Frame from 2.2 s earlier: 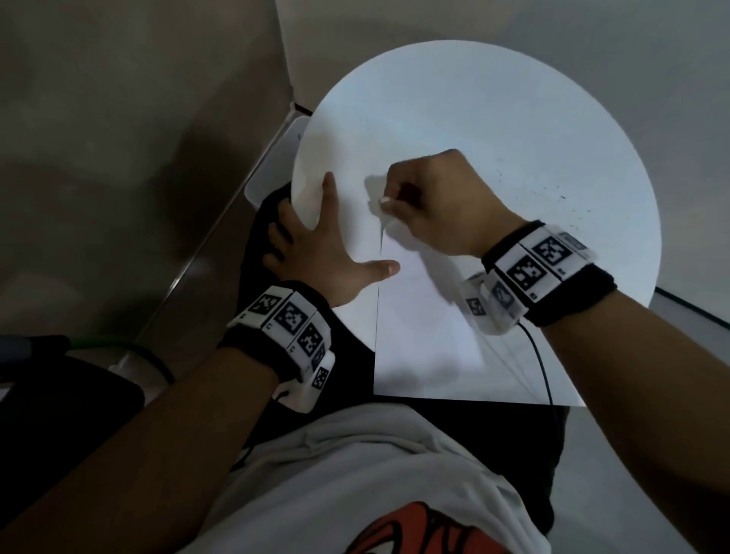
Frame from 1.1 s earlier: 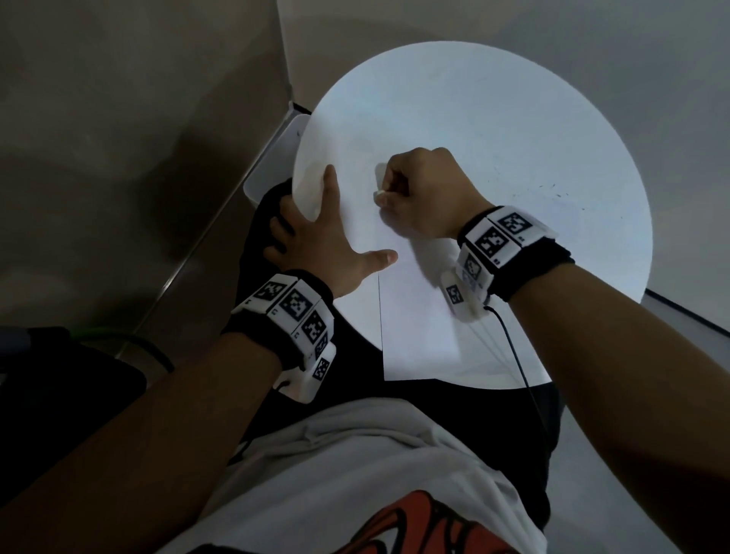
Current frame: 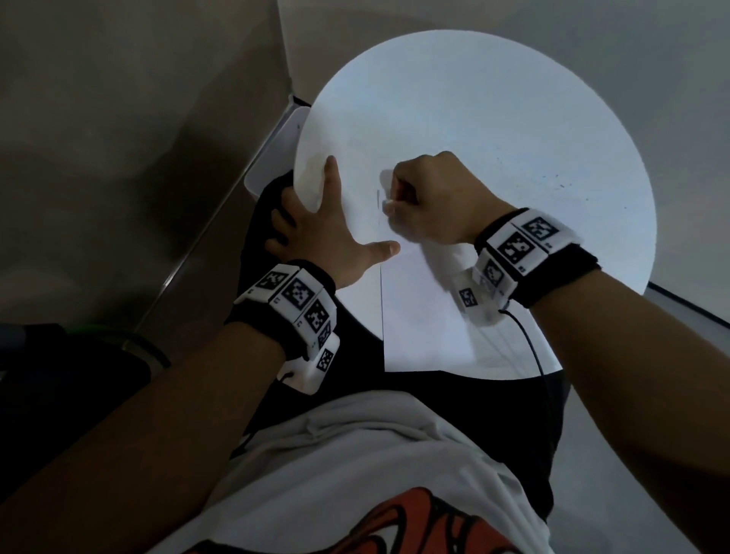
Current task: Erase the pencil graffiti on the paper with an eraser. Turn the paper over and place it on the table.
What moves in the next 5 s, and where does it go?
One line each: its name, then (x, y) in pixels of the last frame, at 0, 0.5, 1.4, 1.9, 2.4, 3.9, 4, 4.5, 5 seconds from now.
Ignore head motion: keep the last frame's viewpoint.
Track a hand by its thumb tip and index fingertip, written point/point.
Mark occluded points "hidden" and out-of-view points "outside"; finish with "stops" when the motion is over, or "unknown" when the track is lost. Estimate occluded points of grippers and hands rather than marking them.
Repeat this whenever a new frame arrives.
white sheet of paper: (456, 281) (460, 280) (478, 269) (584, 81) (563, 106) outside (651, 13) (577, 35) (571, 36)
small white eraser: (386, 204) (400, 179) hidden hidden hidden hidden hidden hidden (558, 91)
left hand: (398, 244)/(327, 158) (398, 245)/(327, 159) (420, 160)/(418, 164) outside (445, 62)/(437, 53) outside (518, 24)/outside (517, 90)/(544, 78) (517, 91)/(562, 71)
right hand: (392, 203)/(405, 207) (405, 175)/(419, 181) (588, 239)/(591, 227) (650, 148)/(659, 140) (700, 134)/(672, 171) outside (713, 69)/(721, 95) (675, 72)/(674, 67) (551, 97)/(568, 79)

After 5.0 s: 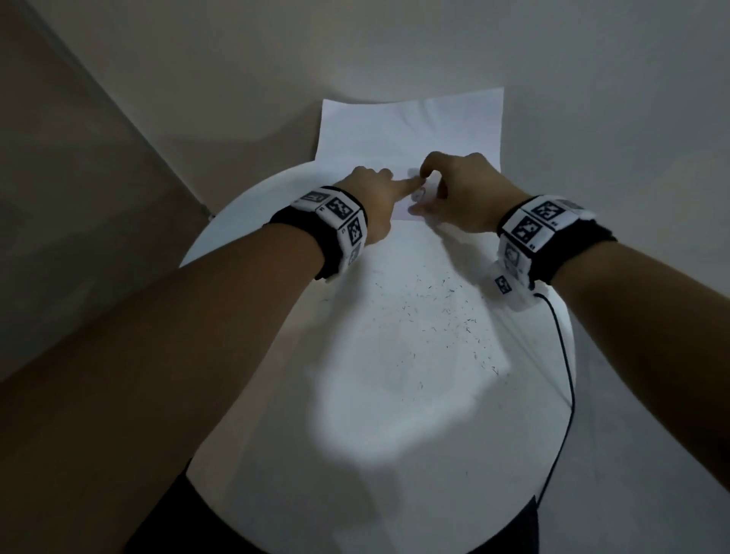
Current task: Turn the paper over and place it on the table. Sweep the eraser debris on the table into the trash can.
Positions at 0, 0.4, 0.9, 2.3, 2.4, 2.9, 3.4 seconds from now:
white sheet of paper: (408, 148) (395, 142) (391, 141) (391, 138) (391, 139) (420, 170) (429, 195)
small white eraser: (419, 194) (410, 176) (406, 175) (406, 174) (407, 175) (422, 198) (423, 222)
dark eraser debris: (452, 324) (401, 331) (413, 364) (409, 315) (389, 325) (409, 312) (415, 305)
left hand: (377, 209)/(416, 176) (361, 208)/(407, 166) (354, 197)/(406, 163) (363, 198)/(405, 164) (363, 198)/(405, 165) (378, 204)/(421, 181) (387, 221)/(417, 193)
right hand: (412, 206)/(424, 181) (393, 298)/(446, 247) (361, 290)/(401, 247) (401, 253)/(453, 214) (373, 314)/(406, 262) (442, 281)/(487, 256) (427, 386)/(460, 316)

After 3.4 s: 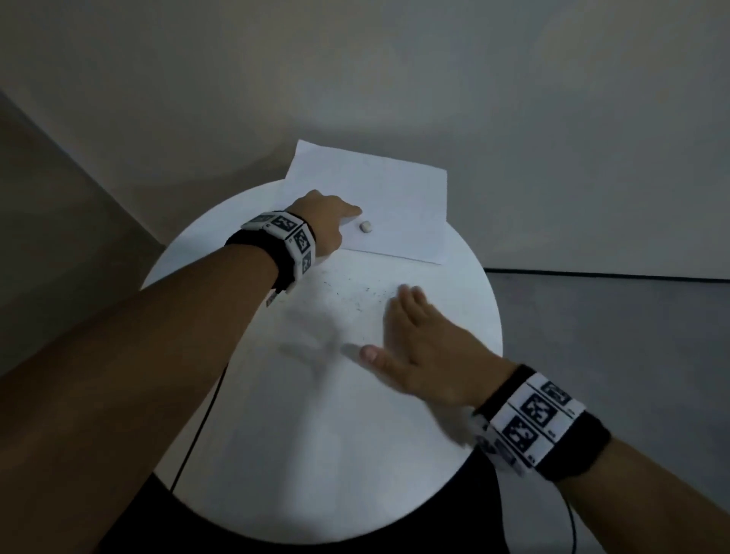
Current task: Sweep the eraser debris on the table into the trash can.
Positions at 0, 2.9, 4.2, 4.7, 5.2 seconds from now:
white sheet of paper: (367, 203) (352, 201) stops
dark eraser debris: (367, 299) (371, 310) hidden (334, 314) (334, 314)

